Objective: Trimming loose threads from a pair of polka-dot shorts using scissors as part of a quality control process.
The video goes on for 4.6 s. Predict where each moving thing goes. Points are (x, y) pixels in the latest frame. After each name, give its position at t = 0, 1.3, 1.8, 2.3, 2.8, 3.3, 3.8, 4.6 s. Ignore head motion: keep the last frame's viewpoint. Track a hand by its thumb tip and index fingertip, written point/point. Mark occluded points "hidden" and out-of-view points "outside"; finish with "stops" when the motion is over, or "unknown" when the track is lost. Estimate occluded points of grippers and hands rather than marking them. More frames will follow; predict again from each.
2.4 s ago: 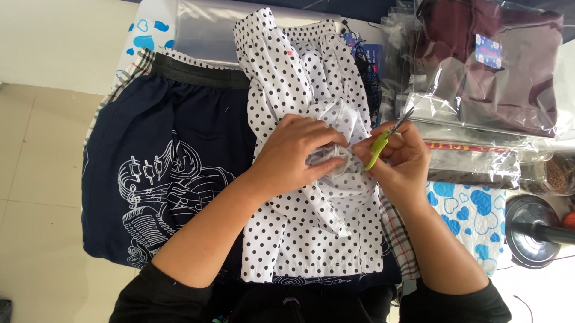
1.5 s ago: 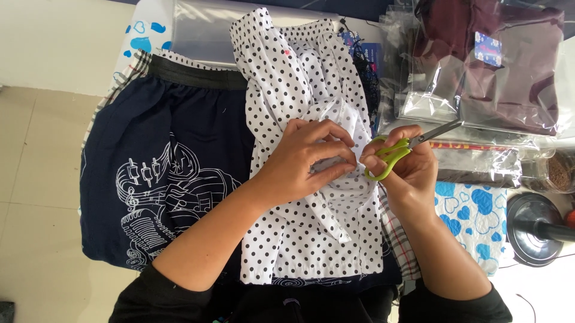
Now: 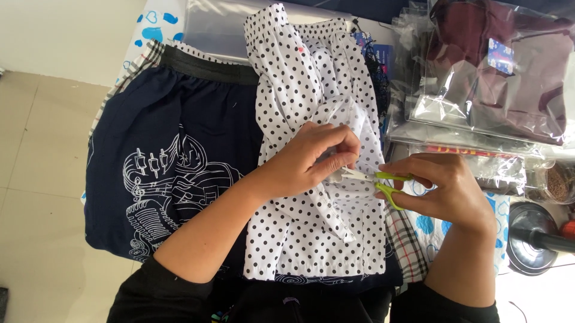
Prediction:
green-handled scissors: (377, 182) (443, 122) (485, 81) stops
left hand: (358, 160)/(350, 165) (239, 80)/(239, 60) (350, 168)/(348, 158) (355, 159)/(351, 152) (344, 145)/(339, 154) (346, 148)/(340, 158) (347, 148)/(341, 159) (355, 173)/(349, 164)
right hand: (383, 190)/(382, 169) (431, 126)/(460, 118) (490, 105)/(485, 94) (343, 168)/(361, 160) (343, 171)/(344, 167) (348, 163)/(349, 160) (351, 166)/(349, 171) (358, 169)/(361, 167)

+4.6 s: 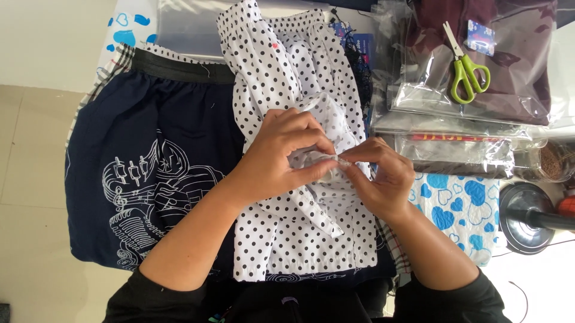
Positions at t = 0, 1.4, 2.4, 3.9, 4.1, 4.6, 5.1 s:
left hand: (335, 167)/(330, 158) (334, 159)/(329, 160) (331, 153)/(331, 154) (331, 156)/(333, 157) (331, 156)/(333, 157) (331, 153)/(334, 154) (330, 168)/(332, 161)
right hand: (341, 162)/(344, 160) (375, 148)/(370, 152) (362, 164)/(363, 161) (344, 175)/(348, 176) (344, 181)/(346, 182) (341, 173)/(343, 165) (336, 165)/(335, 164)

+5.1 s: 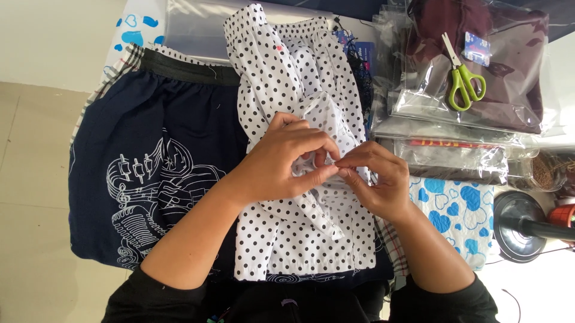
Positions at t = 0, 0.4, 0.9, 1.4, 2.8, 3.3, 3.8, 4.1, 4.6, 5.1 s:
green-handled scissors: (460, 74) (460, 74) (458, 76) (465, 87) (341, 198) (337, 197) (338, 195) (333, 196) (340, 200) (366, 114)
white polka-dot shorts: (304, 148) (304, 149) (305, 149) (303, 148) (301, 161) (301, 159) (302, 156) stops
left hand: (334, 170)/(336, 163) (336, 160)/(331, 165) (336, 161)/(328, 167) (338, 163)/(329, 168) (330, 169)/(325, 168) (331, 173)/(327, 170) (329, 174)/(328, 171) (328, 177)/(325, 176) (325, 176)/(320, 177) (313, 139)/(318, 142)
right hand: (338, 168)/(337, 166) (406, 143)/(405, 139) (464, 102)/(462, 88) (467, 105)/(482, 87) (365, 207)/(355, 187) (360, 207)/(350, 187) (361, 204)/(354, 185) (351, 209)/(347, 185) (353, 214)/(353, 186) (368, 124)/(371, 101)

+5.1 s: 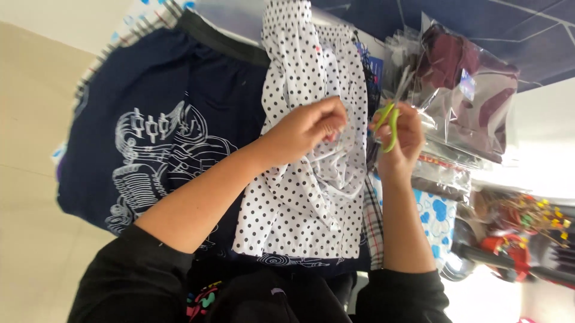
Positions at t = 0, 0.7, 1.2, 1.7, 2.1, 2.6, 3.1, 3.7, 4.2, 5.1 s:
green-handled scissors: (392, 112) (373, 117) (373, 120) (376, 119) (377, 121) (378, 126) (377, 126) stops
white polka-dot shorts: (311, 144) (311, 144) (311, 144) (320, 142) (327, 146) stops
left hand: (342, 125)/(345, 129) outside (332, 184)/(341, 181) (351, 178)/(354, 180) (345, 168)/(343, 173) (317, 212)/(325, 215) (335, 270)/(344, 276) (341, 187)/(358, 182) (336, 188)/(339, 189) (343, 182)/(348, 190)
right hand: (384, 124)/(387, 106) (364, 127)/(373, 112) (361, 128)/(378, 110) (365, 129)/(381, 110) (368, 128)/(382, 111) (368, 132)/(383, 113) (368, 132)/(380, 116) stops

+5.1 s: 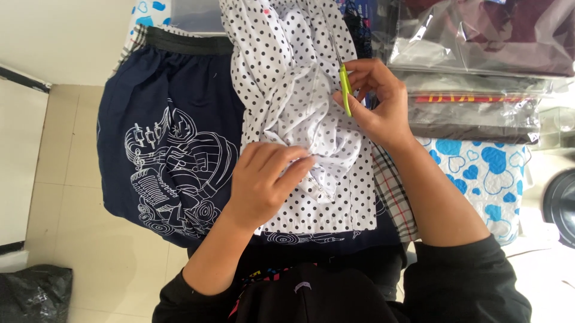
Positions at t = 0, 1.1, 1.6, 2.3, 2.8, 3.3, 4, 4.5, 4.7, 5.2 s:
green-handled scissors: (343, 81) (342, 84) (361, 122) (335, 190) (326, 186) (320, 177) (381, 166) (332, 142) (338, 130) (341, 120)
left hand: (307, 152)/(311, 160) (323, 156)/(302, 157) (297, 156)/(298, 157) (293, 137)/(297, 148) (293, 140)/(297, 151) (293, 144)/(299, 155) (221, 156)/(234, 162) (284, 170)/(281, 154) (319, 144)/(315, 133) (312, 116)/(310, 132)
right hand: (335, 92)/(344, 69) (334, 95)/(343, 72) (360, 144)/(356, 125) (344, 208)/(327, 191) (335, 200)/(319, 186) (325, 191)/(314, 176) (382, 184)/(369, 159) (328, 157)/(330, 125) (325, 144)/(323, 113) (329, 151)/(330, 113)

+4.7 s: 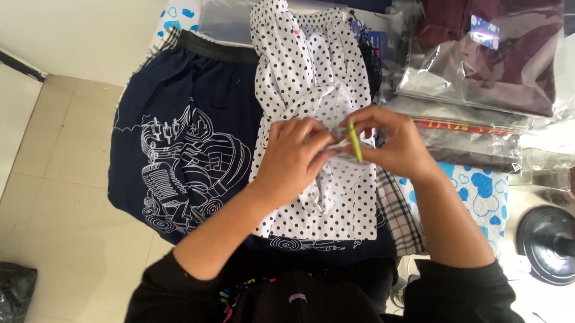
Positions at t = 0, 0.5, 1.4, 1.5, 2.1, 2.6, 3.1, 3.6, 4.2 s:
green-handled scissors: (353, 140) (354, 128) (357, 127) (357, 128) (358, 129) (353, 133) (351, 131) (352, 130) (357, 128)
white polka-dot shorts: (315, 127) (320, 117) (325, 114) stops
left hand: (332, 152)/(330, 141) (333, 124)/(329, 139) (338, 142)/(339, 139) (338, 139)/(339, 138) (338, 141)/(339, 133) (336, 141)/(337, 140) (339, 145)/(341, 143) (332, 158)/(331, 145) (325, 139)/(323, 141)

